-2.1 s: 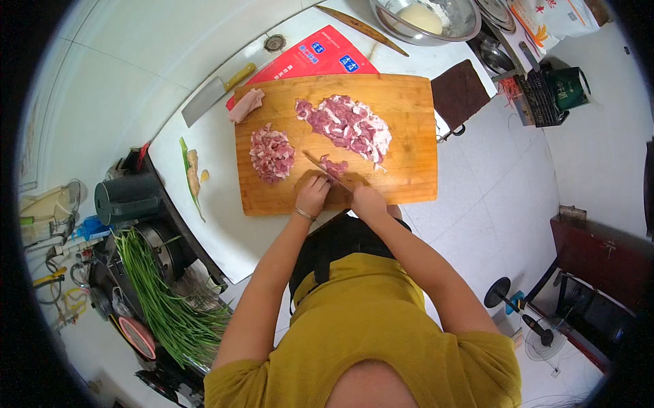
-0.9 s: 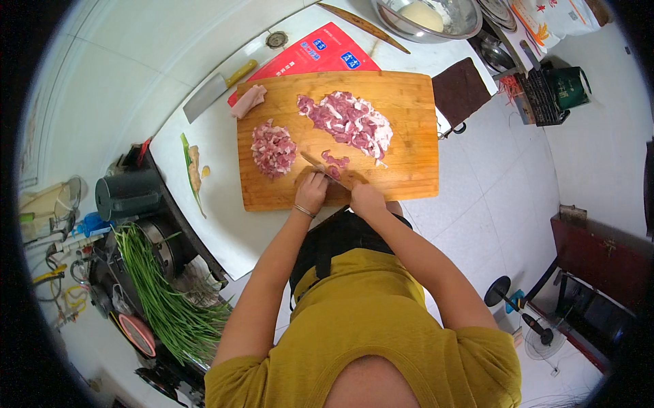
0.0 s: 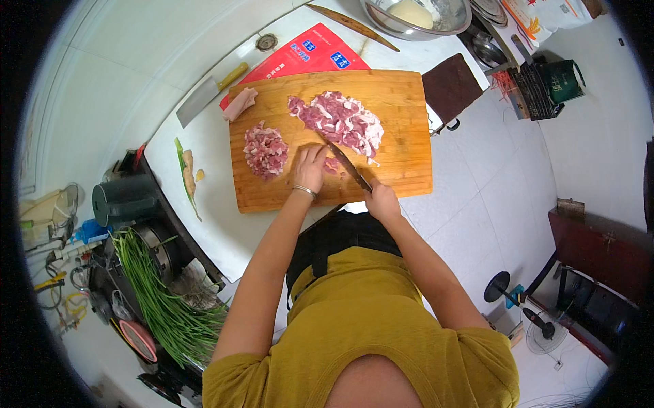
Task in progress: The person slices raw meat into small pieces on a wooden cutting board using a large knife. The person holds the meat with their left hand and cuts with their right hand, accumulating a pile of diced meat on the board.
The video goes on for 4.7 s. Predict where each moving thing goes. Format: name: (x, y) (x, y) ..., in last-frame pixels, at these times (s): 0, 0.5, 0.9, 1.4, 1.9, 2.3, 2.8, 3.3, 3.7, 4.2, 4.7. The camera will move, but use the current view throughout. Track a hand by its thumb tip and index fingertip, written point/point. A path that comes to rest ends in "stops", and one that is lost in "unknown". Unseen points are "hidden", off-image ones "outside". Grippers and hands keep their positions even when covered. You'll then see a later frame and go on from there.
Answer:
large black-handled knife: (348, 166) (356, 168) (364, 169) (346, 167) (337, 189) (336, 189) (339, 186) (358, 173) (373, 177) (372, 176) (352, 181)
small handful of diced pork: (329, 164) (337, 169) (329, 170) (276, 162) hidden hidden hidden hidden hidden hidden hidden
small strip of raw pork: hidden hidden hidden hidden hidden hidden hidden hidden (327, 131) (313, 164) (326, 166)
left hand: (321, 164)/(325, 149) (348, 178)/(348, 169) (338, 182)/(339, 176) (287, 174)/(289, 167) (304, 167)/(305, 153) (312, 181)/(316, 177) (271, 157)/(269, 153) (316, 140)/(316, 130) (333, 144)/(332, 138) (314, 169)/(309, 157) (325, 177)/(329, 165)
right hand: (367, 191)/(372, 188) (369, 190)/(375, 188) (373, 190)/(378, 187) (365, 192)/(371, 189) (360, 193)/(360, 188) (357, 191)/(357, 186) (363, 197)/(366, 189) (376, 198)/(382, 196) (384, 201)/(392, 200) (383, 196)/(390, 195) (368, 202)/(376, 200)

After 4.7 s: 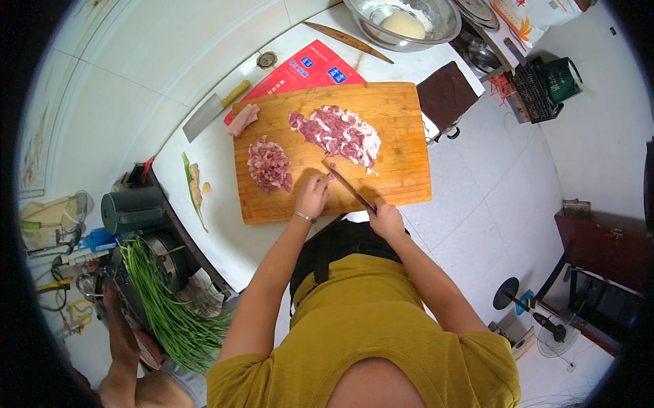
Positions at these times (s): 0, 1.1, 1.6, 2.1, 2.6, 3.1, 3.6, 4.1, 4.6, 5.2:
large black-handled knife: (353, 191) (338, 182) (336, 181) (341, 189) (343, 187) (331, 186) (333, 186) (354, 200) (372, 190) (339, 193)
small strip of raw pork: (327, 177) (328, 177) (328, 180) (321, 186) (323, 185) (319, 182) (322, 183) (307, 180) (333, 178) (258, 159)
left hand: (327, 188)/(329, 177) (329, 189)/(330, 182) (328, 193)/(331, 184) (321, 192)/(322, 187) (324, 188)/(321, 185) (321, 192)/(324, 185) (327, 193)/(327, 189) (311, 183)/(308, 178) (336, 189)/(341, 181) (267, 165)/(261, 159)
right hand: (369, 211)/(377, 208) (361, 199)/(362, 196) (358, 199)/(360, 195) (364, 206)/(369, 205) (367, 207)/(371, 204) (352, 205)/(355, 199) (354, 203)/(356, 201) (378, 211)/(380, 209) (391, 208)/(395, 206) (363, 198)/(363, 194)

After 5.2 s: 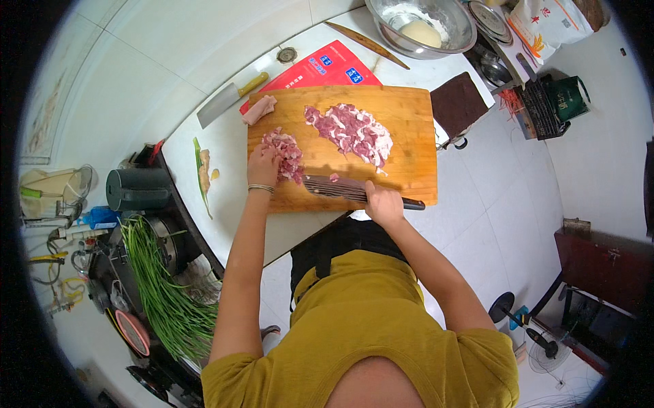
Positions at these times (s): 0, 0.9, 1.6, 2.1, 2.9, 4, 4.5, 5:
large black-handled knife: (348, 190) (361, 189) (374, 187) (374, 185) (359, 184) (347, 181) (349, 181) (341, 183)
lean slice of raw pork: hidden hidden (328, 125) (328, 172) (341, 179) (341, 183) stops
left hand: (279, 157)/(274, 151) (272, 149)/(274, 142) (328, 134)/(328, 130) (322, 176)/(326, 169) (339, 189)/(344, 179) (341, 191)/(343, 186) (337, 192)/(335, 186) (335, 194)/(339, 186)
right hand: (371, 197)/(372, 192) (384, 203)/(386, 197) (392, 210)/(397, 207) (388, 205)/(393, 204) (375, 204)/(381, 203) (367, 198)/(370, 194) (368, 199)/(374, 198) (361, 203)/(365, 197)

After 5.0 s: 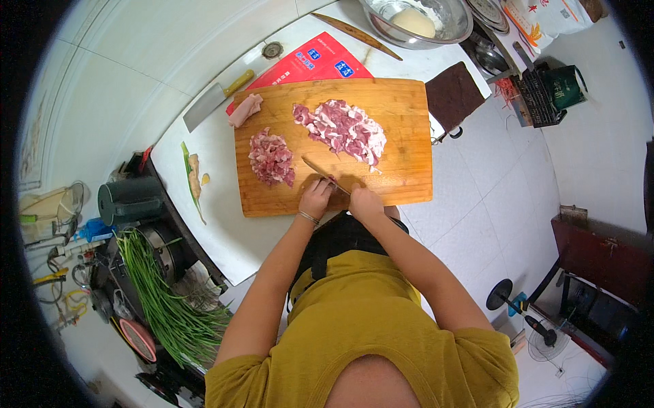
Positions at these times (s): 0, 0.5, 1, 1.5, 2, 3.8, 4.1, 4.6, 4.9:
large black-handled knife: (334, 182) (330, 179) (337, 179) (359, 168) (358, 180) (344, 175) (357, 172) (358, 173) (353, 176)
left hand: (329, 194)/(332, 185) (329, 193)/(333, 185) (313, 169)/(322, 165) (272, 158)/(272, 149) (332, 193)/(334, 188) (319, 183)/(319, 173) (324, 174)/(327, 167) (264, 158)/(265, 149) (309, 184)/(310, 175)
right hand: (355, 201)/(359, 195) (348, 191)/(352, 186) (351, 201)/(355, 198) (366, 194)/(369, 192) (368, 202)/(374, 199) (356, 196)/(359, 190) (364, 196)/(368, 188) (367, 197)/(372, 191) (367, 200)/(372, 196)

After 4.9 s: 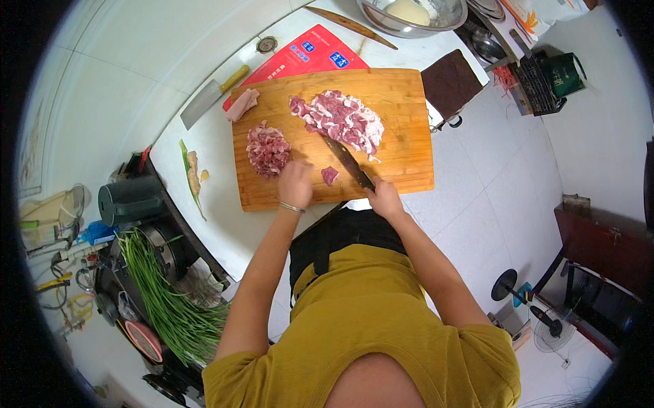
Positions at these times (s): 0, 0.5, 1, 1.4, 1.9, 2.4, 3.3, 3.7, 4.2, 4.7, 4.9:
large black-handled knife: (352, 166) (348, 172) (339, 171) (330, 165) (340, 173) (344, 178) (335, 170) (342, 174) (336, 170) (348, 180) (331, 164)
left hand: (308, 176)/(309, 167) (328, 182)/(333, 172) (328, 179)/(331, 171) (333, 185)/(338, 174) (332, 185)/(335, 175) (330, 184)/(334, 174) stops
right hand: (366, 189)/(372, 186) (370, 191)/(374, 187) (363, 185)/(365, 181) (349, 179)/(352, 175) (362, 193)/(366, 187) (367, 197)/(368, 192) (352, 185)/(355, 180) (364, 190)/(367, 188) (358, 189)/(361, 186) (370, 197)/(372, 193) (351, 182)/(353, 177)

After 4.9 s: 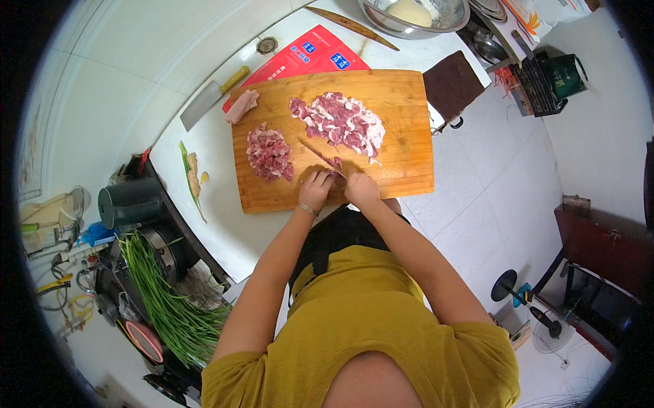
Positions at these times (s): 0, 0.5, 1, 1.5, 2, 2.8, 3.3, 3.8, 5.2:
large black-handled knife: (332, 166) (334, 175) (345, 169) (333, 176) (341, 180) (333, 182) (337, 179) (361, 166) (341, 188)
lean slice of raw pork: (334, 170) (333, 170) (333, 168) (330, 168) (332, 167) (331, 166) (331, 166) (335, 161) (272, 151)
left hand: (329, 184)/(332, 178) (328, 183)/(331, 176) (330, 184)/(333, 177) (327, 187)/(328, 181) (327, 186)/(328, 181) (323, 185)/(325, 180) (314, 179)/(312, 177) (336, 173)/(342, 161) (278, 158)/(278, 153)
right hand: (352, 184)/(354, 180) (352, 193)/(355, 190) (362, 188)/(364, 184) (356, 196)/(359, 192) (362, 198)/(363, 194) (355, 201)/(357, 199) (357, 197)/(360, 193) (372, 188)/(379, 185) (365, 195)/(367, 189)

